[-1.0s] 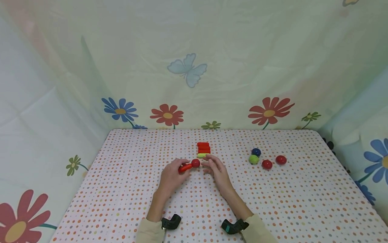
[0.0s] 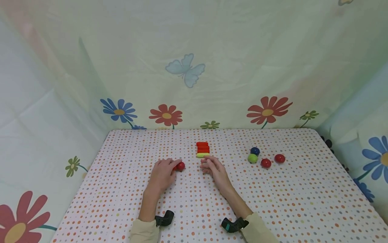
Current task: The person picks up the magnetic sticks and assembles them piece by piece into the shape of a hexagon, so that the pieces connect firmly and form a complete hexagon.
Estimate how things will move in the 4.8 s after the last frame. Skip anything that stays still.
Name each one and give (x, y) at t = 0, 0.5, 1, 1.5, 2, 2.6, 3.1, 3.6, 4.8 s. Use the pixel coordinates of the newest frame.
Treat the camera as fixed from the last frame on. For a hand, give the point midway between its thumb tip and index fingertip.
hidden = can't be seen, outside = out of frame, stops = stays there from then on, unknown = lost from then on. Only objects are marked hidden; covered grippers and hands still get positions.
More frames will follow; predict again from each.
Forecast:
yellow-green magnetic stick: (202, 155) (202, 155) (202, 155) (202, 155) (202, 155) (202, 156) (202, 157) (198, 159) (187, 162)
right hand: (214, 158) (212, 160) (208, 163) (206, 166) (211, 159) (213, 158) (212, 159) (208, 158) (203, 160)

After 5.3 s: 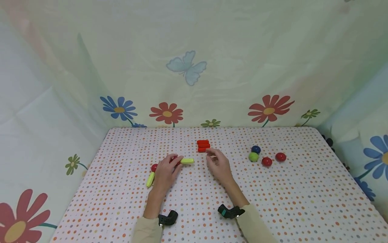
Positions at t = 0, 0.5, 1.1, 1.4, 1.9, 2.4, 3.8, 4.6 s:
green magnetic ball: (253, 157) (253, 157) (253, 157) (253, 157) (252, 155) (252, 154) (251, 152) (242, 149)
right hand: (215, 154) (231, 148) (265, 145) (265, 145) (263, 146) (262, 147) (255, 148) (246, 147)

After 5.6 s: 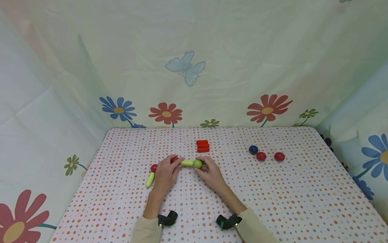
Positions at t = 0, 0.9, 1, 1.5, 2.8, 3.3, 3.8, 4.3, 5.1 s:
yellow-green magnetic stick: (150, 180) (149, 181) (147, 181) (141, 184) stops
red magnetic ball: (154, 168) (153, 169) (152, 170) (145, 172) (142, 173) stops
red magnetic ball: (175, 160) hidden hidden hidden (162, 163) (162, 163) (162, 163) (162, 163) hidden
yellow-green magnetic stick: (187, 163) (186, 164) (185, 165) (179, 164) (178, 163) (178, 163) (179, 163) (179, 163) hidden
green magnetic ball: (197, 164) (196, 165) (194, 165) (187, 163) (185, 163) stops
red magnetic stick: (203, 150) (203, 150) (203, 150) (203, 150) (201, 150) (203, 155) (201, 158) (199, 160) (194, 163)
right hand: (204, 164) (203, 165) (202, 166) (201, 167) (210, 152) (210, 156) (207, 158) (204, 160) (201, 164)

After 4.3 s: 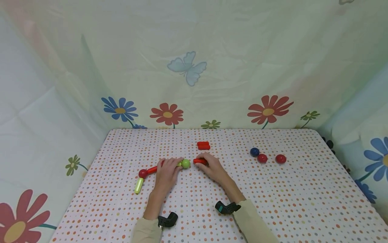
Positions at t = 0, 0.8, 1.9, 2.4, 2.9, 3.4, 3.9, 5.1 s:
yellow-green magnetic stick: (139, 186) (138, 187) (134, 188) (131, 192) (129, 195) stops
red magnetic ball: (143, 173) (141, 175) (137, 176) (132, 179) (130, 182) stops
red magnetic stick: (153, 170) (151, 170) (148, 170) (142, 173) (140, 175) stops
red magnetic ball: (162, 164) hidden (157, 165) (152, 166) (149, 168) stops
green magnetic ball: (186, 164) (183, 162) (180, 163) (173, 159) (170, 159) stops
red magnetic stick: (200, 161) (195, 164) (189, 165) (183, 163) (181, 163) stops
left hand: (192, 163) (190, 161) (192, 163) (187, 162) (185, 161) stops
right hand: (205, 161) (202, 165) (200, 166) (201, 165) (204, 163) (209, 157) (215, 153) (259, 146)

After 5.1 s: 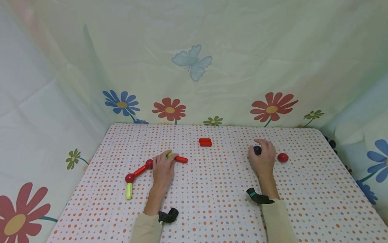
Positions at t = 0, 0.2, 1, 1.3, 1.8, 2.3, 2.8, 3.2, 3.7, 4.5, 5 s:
yellow-green magnetic stick: (129, 191) (129, 191) (129, 191) (129, 191) (129, 191) (131, 187) (131, 187) (132, 187) (132, 187) (138, 187) (142, 187)
red magnetic ball: (130, 178) (130, 178) (130, 178) (129, 178) (130, 178) (133, 175) (133, 175) (134, 175) (135, 175) (140, 171) (144, 169)
red magnetic stick: (140, 171) (140, 171) (139, 171) (140, 171) (140, 170) (143, 169) (143, 169) (145, 169) (145, 169) (150, 165) (154, 166)
red magnetic ball: (149, 164) (149, 164) (149, 164) (149, 164) (149, 164) (153, 163) (153, 163) (154, 163) (154, 162) (159, 161) (163, 160)
green magnetic ball: (170, 155) (169, 155) (169, 155) (169, 155) (170, 155) (174, 155) (174, 155) (177, 157) (178, 158) (180, 156) (183, 154)
red magnetic stick: (181, 159) (181, 159) (181, 160) (181, 160) (182, 160) (186, 159) (186, 159) (186, 159) (187, 161) (190, 158) (194, 156)
blue magnetic ball: (257, 150) (255, 150) (254, 149) (256, 144) (224, 147) (200, 159) (197, 161) (197, 162) (197, 163) (201, 160) (205, 157)
left hand: (185, 158) (185, 158) (185, 158) (185, 158) (185, 157) (189, 157) (189, 157) (189, 156) (188, 156) (163, 166) (162, 168)
right hand: (261, 144) (261, 146) (260, 147) (262, 143) (230, 147) (205, 158) (202, 160) (202, 162) (202, 163) (206, 160) (211, 156)

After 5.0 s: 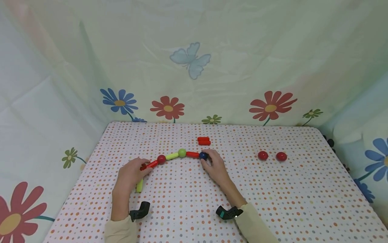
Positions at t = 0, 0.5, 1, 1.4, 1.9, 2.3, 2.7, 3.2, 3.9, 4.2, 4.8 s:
yellow-green magnetic stick: (140, 186) (143, 184) (150, 187) (155, 189) (172, 189) (182, 183) (185, 184) (194, 189) (199, 192) stops
red magnetic ball: (142, 168) hidden hidden hidden (163, 182) (171, 180) (173, 182) (182, 188) (187, 192) stops
red magnetic stick: (152, 165) (155, 163) (157, 165) (159, 166) (163, 169) (166, 168) (168, 169) (172, 174) (179, 182) stops
red magnetic ball: (161, 159) (164, 158) (163, 158) (164, 159) (164, 159) (163, 160) (164, 162) (169, 169) (172, 172) hidden hidden
yellow-green magnetic stick: (172, 156) (174, 154) (174, 154) (174, 155) (174, 156) (174, 156) (174, 157) (176, 160) (178, 163) (179, 161) hidden
left hand: (160, 167) (162, 166) (165, 170) (167, 171) (174, 174) (179, 173) (180, 176) (188, 184) (193, 189) (195, 178) (214, 155)
right hand: (210, 155) (212, 154) (211, 154) (211, 154) (211, 154) (211, 154) (211, 154) (211, 153) (210, 153) (214, 150) (221, 140)

